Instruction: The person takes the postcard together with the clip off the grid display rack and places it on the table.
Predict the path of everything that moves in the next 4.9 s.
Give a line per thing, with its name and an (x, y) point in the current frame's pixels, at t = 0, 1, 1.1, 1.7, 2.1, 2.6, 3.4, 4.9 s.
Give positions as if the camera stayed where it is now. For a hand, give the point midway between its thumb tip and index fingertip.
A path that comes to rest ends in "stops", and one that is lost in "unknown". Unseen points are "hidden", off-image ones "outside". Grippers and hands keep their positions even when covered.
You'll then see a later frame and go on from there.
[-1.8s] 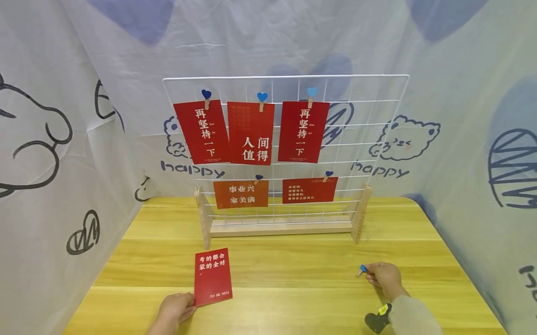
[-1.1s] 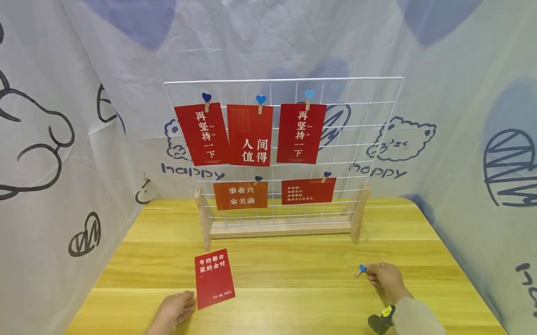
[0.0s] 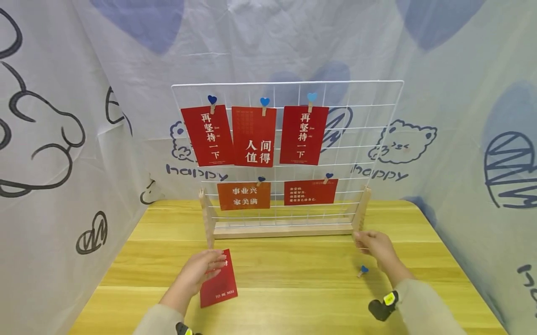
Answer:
left hand: (224, 248) (246, 204) (248, 200) (254, 181) (262, 172) (267, 163) (276, 157) (278, 159)
right hand: (350, 229) (337, 186) (337, 182) (334, 162) (328, 147) (320, 132) (318, 100) (307, 97)

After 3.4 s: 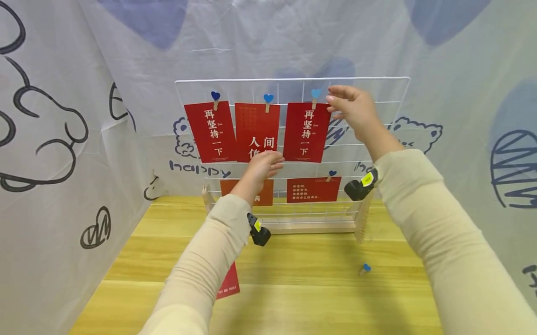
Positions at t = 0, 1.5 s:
right hand: (323, 97) (311, 94)

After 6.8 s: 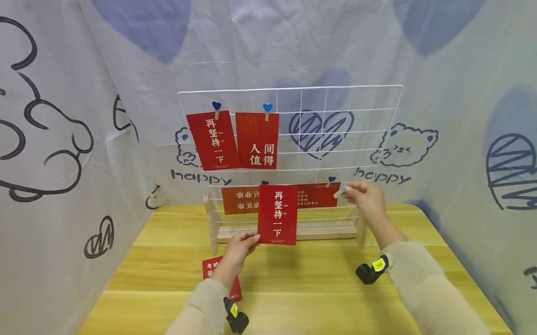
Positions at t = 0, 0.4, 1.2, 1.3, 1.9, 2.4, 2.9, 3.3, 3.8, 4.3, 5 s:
red postcard reading 再坚持一下: (278, 215) (277, 225) (271, 241) (271, 243) (269, 255) (266, 261) (265, 264) (264, 267) (264, 271) stops
light blue heart clip: (341, 191) (344, 207) (358, 234) (360, 238) (366, 261) (369, 273) (373, 279) stops
left hand: (259, 230) (258, 240) (255, 256) (254, 258) (253, 270) (252, 277) (250, 279) (249, 281) (249, 285) stops
right hand: (338, 186) (340, 201) (355, 227) (356, 231) (362, 252) (366, 265) (370, 271) (370, 275) stops

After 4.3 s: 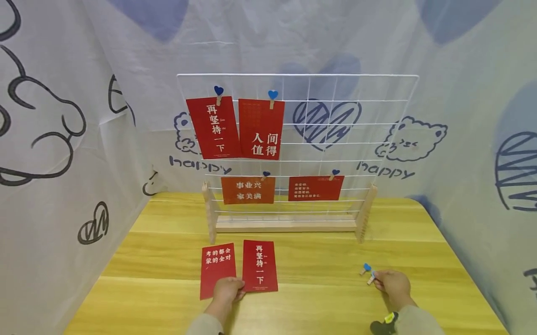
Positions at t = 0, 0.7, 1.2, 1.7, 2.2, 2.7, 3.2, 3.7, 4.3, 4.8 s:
left hand: (245, 276) (245, 278) (243, 278) (241, 275) (239, 265) (240, 247) (240, 233) (240, 217) (236, 198) (237, 185)
right hand: (367, 270) (369, 270) (370, 270) (372, 268) (364, 255) (348, 235) (331, 215) (316, 194) (304, 173) (297, 156)

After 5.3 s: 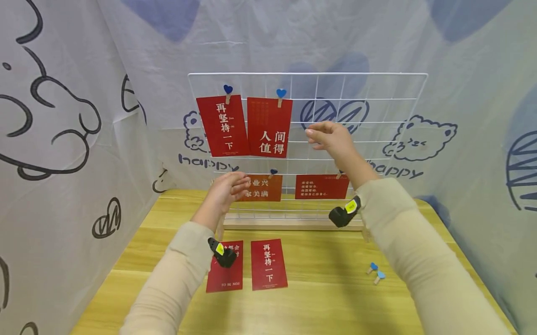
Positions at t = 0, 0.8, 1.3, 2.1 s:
left hand: (244, 173) (250, 161) (253, 159) (255, 158)
right hand: (303, 132) (292, 104) (283, 94) (275, 95)

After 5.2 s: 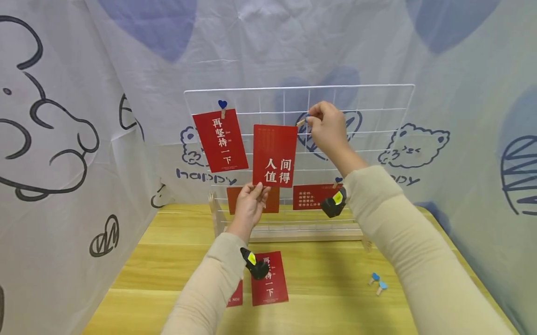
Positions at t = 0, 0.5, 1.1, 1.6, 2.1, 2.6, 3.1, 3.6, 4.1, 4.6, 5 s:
red postcard reading 人间值得: (274, 156) (279, 171) (281, 186) (282, 204) (282, 219) (285, 232) (290, 243) (294, 249) (297, 256) (300, 263) (301, 269)
blue heart clip: (303, 122) (314, 138) (325, 165) (333, 188) (339, 207) (348, 226) (355, 248) (367, 265) (379, 281) (388, 292) (389, 296)
left hand: (258, 183) (261, 197) (261, 210) (264, 226) (265, 240) (265, 251) (270, 260) (275, 266) (279, 271) (283, 276) (282, 279)
right hand: (306, 119) (316, 135) (324, 163) (331, 184) (336, 203) (343, 222) (352, 242) (362, 259) (376, 273) (383, 284) (383, 288)

